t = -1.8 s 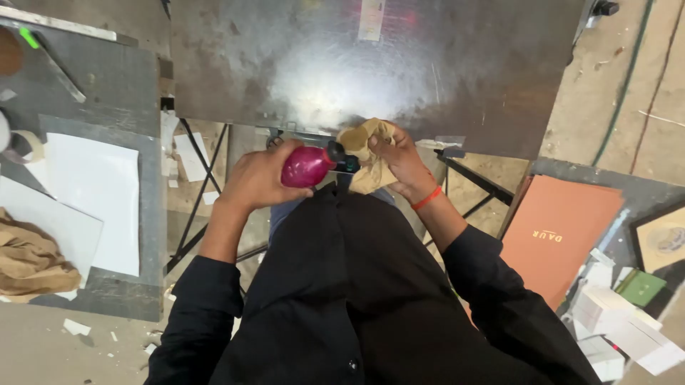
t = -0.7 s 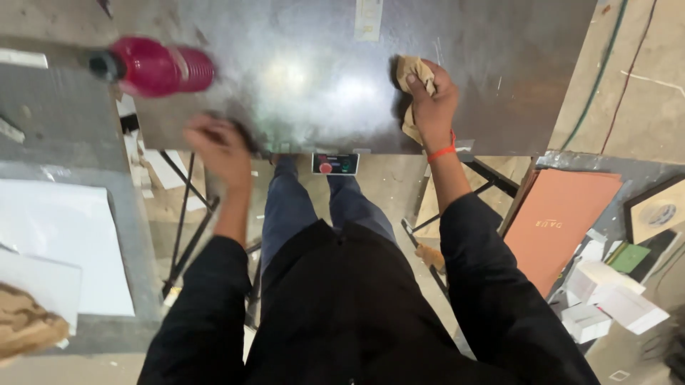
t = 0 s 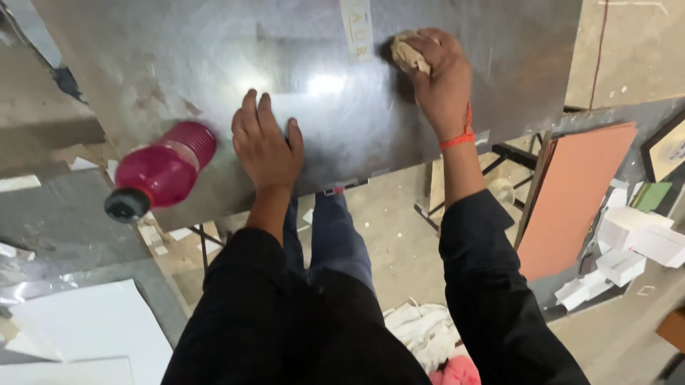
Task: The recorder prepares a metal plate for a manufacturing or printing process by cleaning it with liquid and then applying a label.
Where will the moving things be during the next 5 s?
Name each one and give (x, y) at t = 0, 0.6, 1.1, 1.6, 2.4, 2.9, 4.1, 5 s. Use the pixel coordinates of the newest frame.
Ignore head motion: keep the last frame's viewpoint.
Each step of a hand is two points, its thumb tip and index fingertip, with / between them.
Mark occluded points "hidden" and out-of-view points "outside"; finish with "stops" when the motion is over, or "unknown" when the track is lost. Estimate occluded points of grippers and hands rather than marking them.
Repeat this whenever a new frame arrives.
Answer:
small tan wiping rag: (410, 53) (383, 60) (415, 65) (387, 74) (397, 49) (394, 44) (394, 61) (394, 52)
right hand: (413, 65)/(410, 40) (385, 75)/(371, 55) (413, 77)/(407, 61) (382, 89)/(372, 75) (396, 69)/(383, 61) (393, 64)/(382, 56) (390, 74)/(378, 57) (388, 78)/(376, 60)

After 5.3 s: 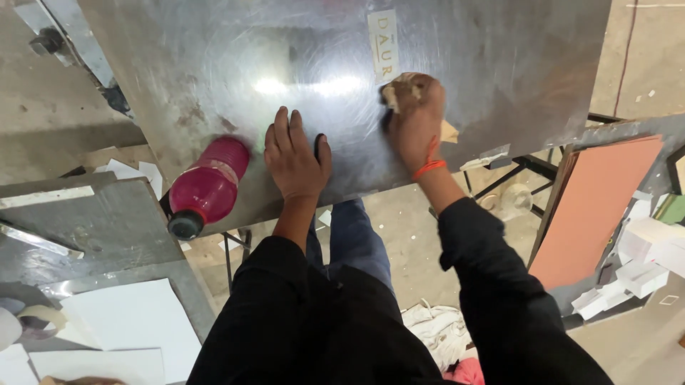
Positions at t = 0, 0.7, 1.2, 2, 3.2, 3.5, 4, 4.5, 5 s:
small tan wiping rag: (402, 95) (411, 85) (417, 71) (425, 92) (367, 104) (357, 82) (408, 81) (405, 121) (409, 104)
right hand: (398, 103)/(394, 82) (405, 96)/(396, 82) (418, 91)/(402, 80) (417, 96)/(415, 77) (362, 121)/(359, 93) (356, 100)/(350, 70) (411, 96)/(399, 76) (403, 147)/(388, 128) (405, 123)/(395, 104)

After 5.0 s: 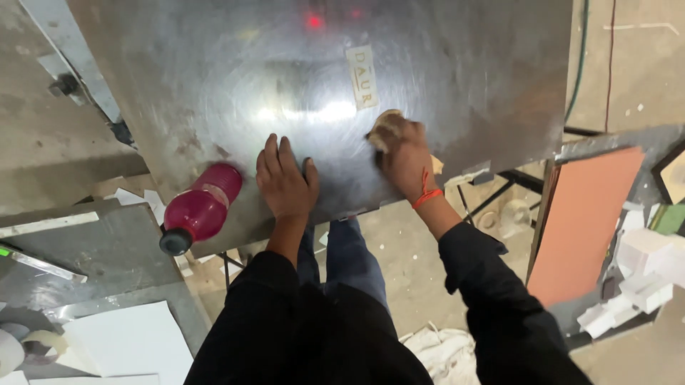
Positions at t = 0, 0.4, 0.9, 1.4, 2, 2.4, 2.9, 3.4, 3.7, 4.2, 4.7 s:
magenta plastic bottle with black cap: (202, 206) (202, 206) (202, 206) (202, 206) (202, 206) (202, 206) (333, 261) (339, 297) (337, 298) (307, 249) (263, 213)
small tan wiping rag: (387, 130) (387, 115) (424, 63) (391, 8) outside (435, 161) (416, 206) (389, 223) (388, 224) (416, 210) (386, 29)
left hand: (308, 161)/(283, 139) (308, 160)/(283, 137) (310, 160)/(285, 138) (310, 159)/(285, 138) (289, 228)/(270, 222) (242, 188)/(149, 202) (358, 276)/(317, 232) (363, 314)/(320, 269) (364, 318)/(323, 278) (338, 257)/(295, 230) (292, 201)/(247, 193)
right hand: (385, 148)/(375, 131) (382, 118)/(381, 106) (412, 69)/(422, 58) (391, 10)/outside (397, 4)/(382, 6) (417, 179)/(401, 174) (420, 191)/(412, 169) (390, 213)/(372, 194) (385, 213)/(369, 197) (418, 195)/(399, 176) (391, 34)/outside

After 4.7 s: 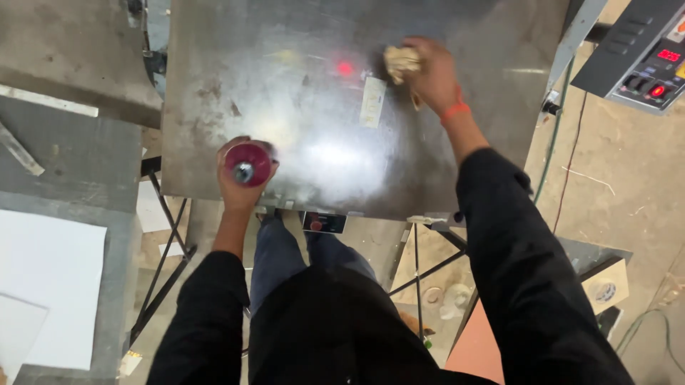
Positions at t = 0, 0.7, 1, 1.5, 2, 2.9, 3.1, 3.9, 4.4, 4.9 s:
small tan wiping rag: (402, 65) (377, 57) (398, 54) (380, 52) (364, 50) (401, 58) (392, 54) (385, 49) (379, 38) (381, 43)
left hand: (277, 166)/(242, 142) (282, 155)/(243, 134) (281, 154)/(242, 133) stops
right hand: (405, 71)/(405, 42) (376, 72)/(363, 62) (395, 61)/(381, 56) (378, 65)/(364, 60) (363, 76)/(349, 68) (396, 75)/(380, 65) (388, 70)/(373, 66) (376, 69)/(363, 64) (369, 63)/(360, 57) (366, 67)/(360, 65)

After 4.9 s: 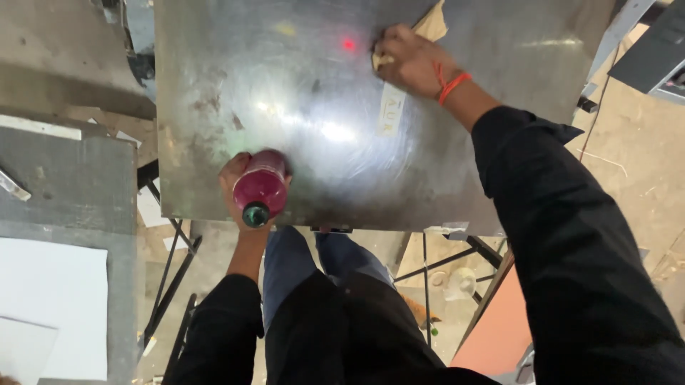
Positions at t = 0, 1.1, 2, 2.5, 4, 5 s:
small tan wiping rag: (405, 45) (417, 67) (421, 63) (421, 57) (378, 88) (402, 157)
left hand: (292, 177)/(245, 158) (292, 174)/(248, 156) (294, 176)/(248, 158) (294, 178)/(247, 160) (299, 179)/(250, 160) (282, 202)/(248, 186)
right hand: (386, 73)/(379, 70) (404, 75)/(398, 76) (414, 76)/(400, 74) (402, 78)/(389, 69) (369, 76)/(373, 70) (402, 155)/(404, 140)

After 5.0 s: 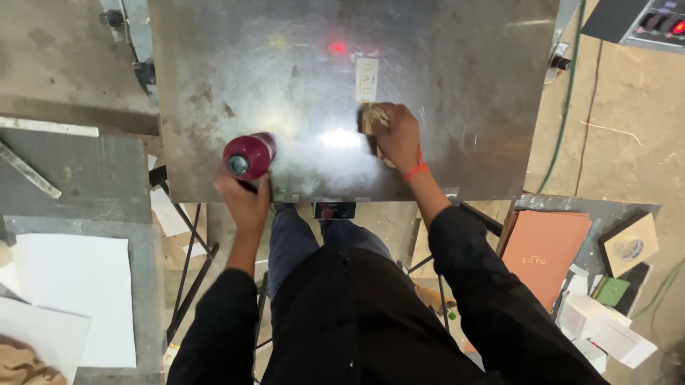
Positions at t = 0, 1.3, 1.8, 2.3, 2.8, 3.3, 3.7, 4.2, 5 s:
small tan wiping rag: (376, 124) (450, 168) (447, 169) (381, 125) (425, 128) (401, 71) (377, 199) (295, 245) outside
left hand: (271, 177)/(238, 162) (375, 152)/(373, 111) (372, 154)/(370, 114) (335, 133)/(352, 106) (338, 138)/(359, 112) (339, 91)/(350, 56) (342, 112)/(351, 82) (317, 249)/(301, 215) (202, 224)/(157, 191)
right hand: (375, 122)/(375, 108) (440, 165)/(447, 155) (440, 165)/(447, 155) (357, 116)/(359, 109) (420, 124)/(417, 112) (393, 69)/(386, 58) (375, 202)/(362, 191) (303, 217)/(292, 210) (348, 200)/(344, 208)

